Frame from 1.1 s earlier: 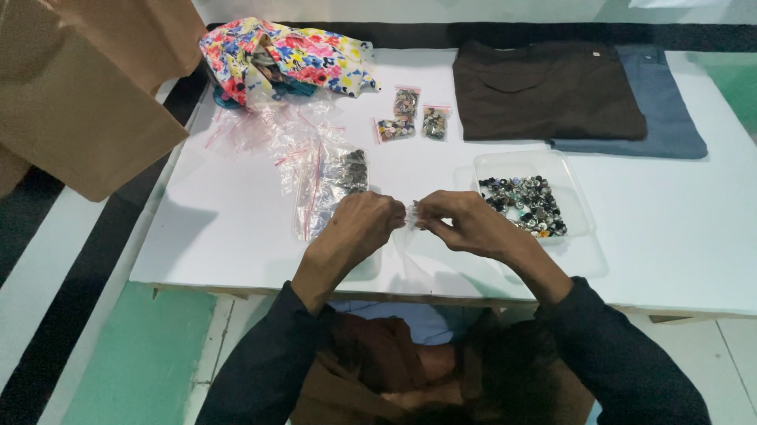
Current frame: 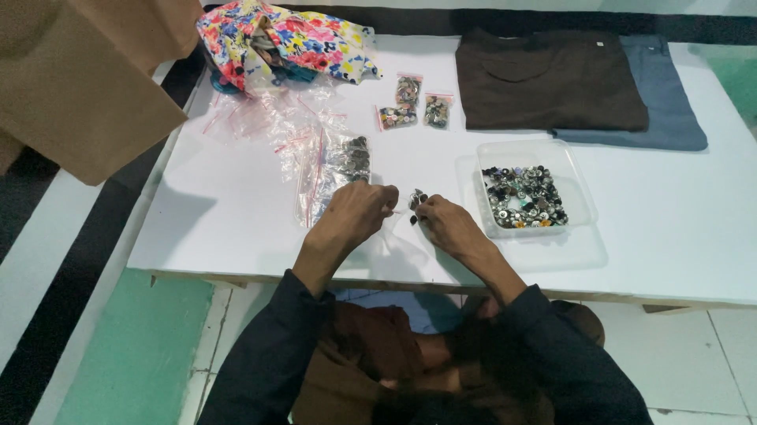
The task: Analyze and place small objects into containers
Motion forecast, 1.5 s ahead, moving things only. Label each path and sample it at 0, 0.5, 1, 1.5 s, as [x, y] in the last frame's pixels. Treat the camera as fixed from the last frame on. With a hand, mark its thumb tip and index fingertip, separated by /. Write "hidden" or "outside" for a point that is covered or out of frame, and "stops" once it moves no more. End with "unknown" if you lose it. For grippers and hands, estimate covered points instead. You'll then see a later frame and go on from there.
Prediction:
small clear zip bag: [389, 227] [394, 208] stops
pinch of dark buttons: [421, 211] [427, 198] [420, 187] [385, 223]
left hand: [386, 213]/[390, 210] [392, 202]/[396, 194] stops
right hand: [425, 220]/[415, 215] [429, 199]/[426, 186] [426, 183]/[410, 172] [428, 202]/[427, 195]

